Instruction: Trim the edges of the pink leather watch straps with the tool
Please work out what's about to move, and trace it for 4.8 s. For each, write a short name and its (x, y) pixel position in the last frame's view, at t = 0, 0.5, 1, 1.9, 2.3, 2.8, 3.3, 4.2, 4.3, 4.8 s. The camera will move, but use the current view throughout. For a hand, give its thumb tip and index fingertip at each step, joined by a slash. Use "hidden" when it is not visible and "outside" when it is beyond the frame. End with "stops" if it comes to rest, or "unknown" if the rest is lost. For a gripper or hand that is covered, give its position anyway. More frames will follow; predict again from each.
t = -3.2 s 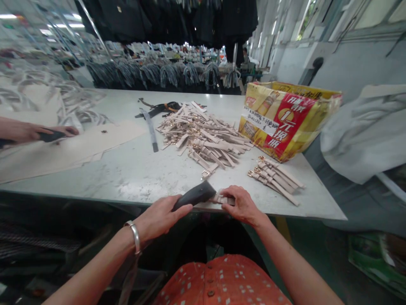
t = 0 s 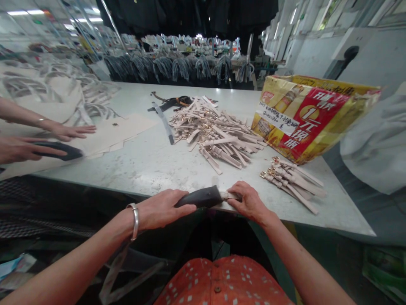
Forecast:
black electric trimmer: (200, 198) (203, 195) (210, 189) (199, 199) (203, 191) (196, 203) (198, 200) (204, 194) stops
left hand: (197, 206)/(189, 208) (200, 203)/(191, 208) (207, 199)/(199, 204) (196, 208)/(188, 214) (200, 203)/(192, 209) (193, 213)/(186, 218) (195, 209)/(186, 212) (199, 200)/(190, 205) stops

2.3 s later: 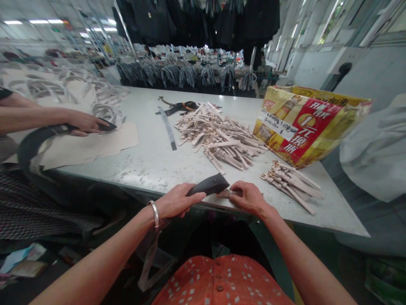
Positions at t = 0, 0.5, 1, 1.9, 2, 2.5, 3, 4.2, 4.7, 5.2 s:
black electric trimmer: (208, 186) (202, 197) (203, 194) (209, 189) (206, 190) (207, 190) (206, 191) (202, 190) (207, 188) (219, 195)
pink leather strap with buckle: (228, 193) (228, 197) (228, 195) (231, 195) (230, 194) (230, 195) (227, 195) (229, 194) (235, 194) (240, 196)
left hand: (206, 196)/(197, 203) (200, 205)/(192, 211) (201, 201)/(192, 206) (205, 194)/(196, 199) (202, 195)/(195, 200) (204, 196)/(195, 201) (203, 197)/(193, 202) (201, 196)/(192, 202) (205, 196)/(196, 200) (216, 203)/(206, 204)
right hand: (232, 196)/(230, 193) (232, 199)/(231, 199) (232, 196)/(229, 194) (231, 197)/(227, 193) (232, 197)/(228, 193) (231, 197)/(228, 193) (231, 192)/(230, 195) (231, 197)/(228, 192) (236, 198)/(230, 186) (234, 209)/(232, 180)

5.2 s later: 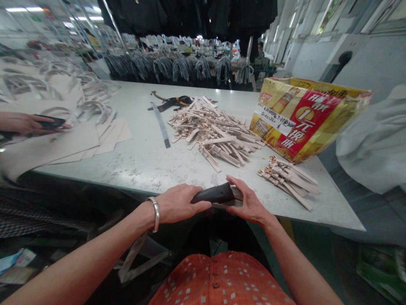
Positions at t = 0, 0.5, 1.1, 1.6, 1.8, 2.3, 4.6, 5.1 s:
black electric trimmer: (213, 195) (213, 197) (200, 192) (197, 191) (202, 191) (194, 194) hidden hidden
small bunch of pink straps: (288, 179) (288, 179) (288, 179) (288, 179) (288, 179) (288, 179) (282, 144) hidden
left hand: (210, 204)/(200, 205) (210, 205)/(200, 204) (199, 200)/(189, 204) (197, 198)/(188, 203) (199, 198)/(190, 204) (191, 204)/(183, 209) unknown
right hand: (229, 208)/(227, 178) (243, 194)/(233, 176) (229, 194)/(227, 192) (231, 196)/(227, 193) (231, 196)/(225, 191) (231, 200)/(224, 198) (288, 156)/(287, 135) unknown

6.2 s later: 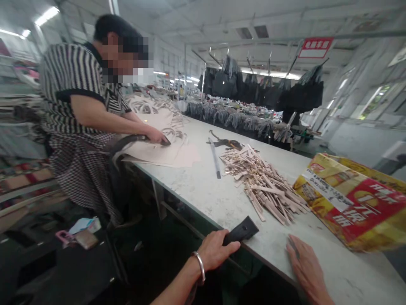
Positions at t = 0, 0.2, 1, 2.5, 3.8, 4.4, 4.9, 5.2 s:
black electric trimmer: (240, 232) (235, 233) (237, 230) (244, 227) (258, 230) (250, 227) (262, 227) (246, 219)
pink leather strap with buckle: hidden hidden hidden (263, 209) (277, 236) (272, 233) (279, 237) (271, 234)
left hand: (239, 244)/(233, 241) (233, 244)/(228, 243) (232, 241)/(226, 234) (244, 236)/(239, 234) (260, 236)/(248, 234) (251, 233)/(239, 230) (263, 233)/(252, 236) (247, 225)/(237, 224)
right hand: (289, 249)/(289, 238) (289, 250)/(289, 238) (261, 198)/(266, 181) (267, 205)/(266, 207) (281, 239)/(274, 233) (278, 240)/(274, 233) stops

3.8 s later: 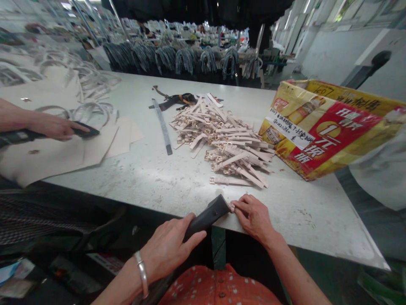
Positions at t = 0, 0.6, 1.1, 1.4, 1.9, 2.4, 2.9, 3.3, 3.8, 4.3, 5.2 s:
black electric trimmer: (206, 218) (197, 216) (210, 212) (191, 210) (197, 223) (203, 219) (211, 213) (218, 214) (201, 214) (203, 219) (221, 210)
pink leather strap with buckle: (233, 207) (228, 204) (236, 207) (227, 206) (229, 212) (233, 212) (240, 213) (243, 214) (230, 211) (227, 210) (240, 203)
left hand: (203, 230)/(197, 223) (193, 231)/(187, 221) (207, 225)/(200, 226) (186, 224)/(182, 217) (191, 238)/(188, 232) (198, 232)/(190, 231) (208, 225)/(199, 224) (217, 227)/(205, 221) (197, 224)/(190, 220) (199, 233)/(190, 226) (216, 223)/(207, 219)
right hand: (237, 209)/(231, 204) (235, 211)/(232, 203) (235, 210)/(232, 204) (237, 210)/(233, 207) (233, 215)/(228, 209) (234, 215)/(229, 208) (235, 217)/(232, 199) (237, 217)/(234, 198) (232, 214)/(230, 212) (231, 211)/(231, 214) (243, 208)/(236, 198)

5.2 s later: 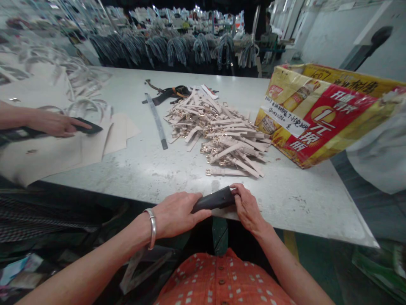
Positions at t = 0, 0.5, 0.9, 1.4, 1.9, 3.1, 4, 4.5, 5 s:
black electric trimmer: (214, 200) (215, 198) (193, 200) (187, 194) (196, 210) (188, 209) (179, 210) (191, 208) (186, 203)
pink leather strap with buckle: (235, 192) (235, 192) (230, 201) (221, 200) (222, 203) (236, 195) (297, 189) stops
pink leather strap with buckle: (227, 172) (227, 172) (227, 172) (227, 172) (227, 172) (227, 172) (217, 176) (221, 196) (220, 196)
left hand: (210, 212)/(201, 209) (211, 208)/(203, 208) (189, 209)/(181, 214) (185, 204)/(178, 212) (191, 223)/(187, 219) (183, 224)/(181, 219) (175, 227)/(175, 221) (187, 219)/(182, 218) (183, 212)/(176, 215)
right hand: (238, 197)/(230, 188) (241, 205)/(230, 185) (230, 206)/(227, 187) (228, 204)/(224, 200) (227, 204)/(222, 201) (243, 199)/(241, 192) (217, 179)/(216, 175) (220, 200)/(218, 195) (224, 200)/(218, 195)

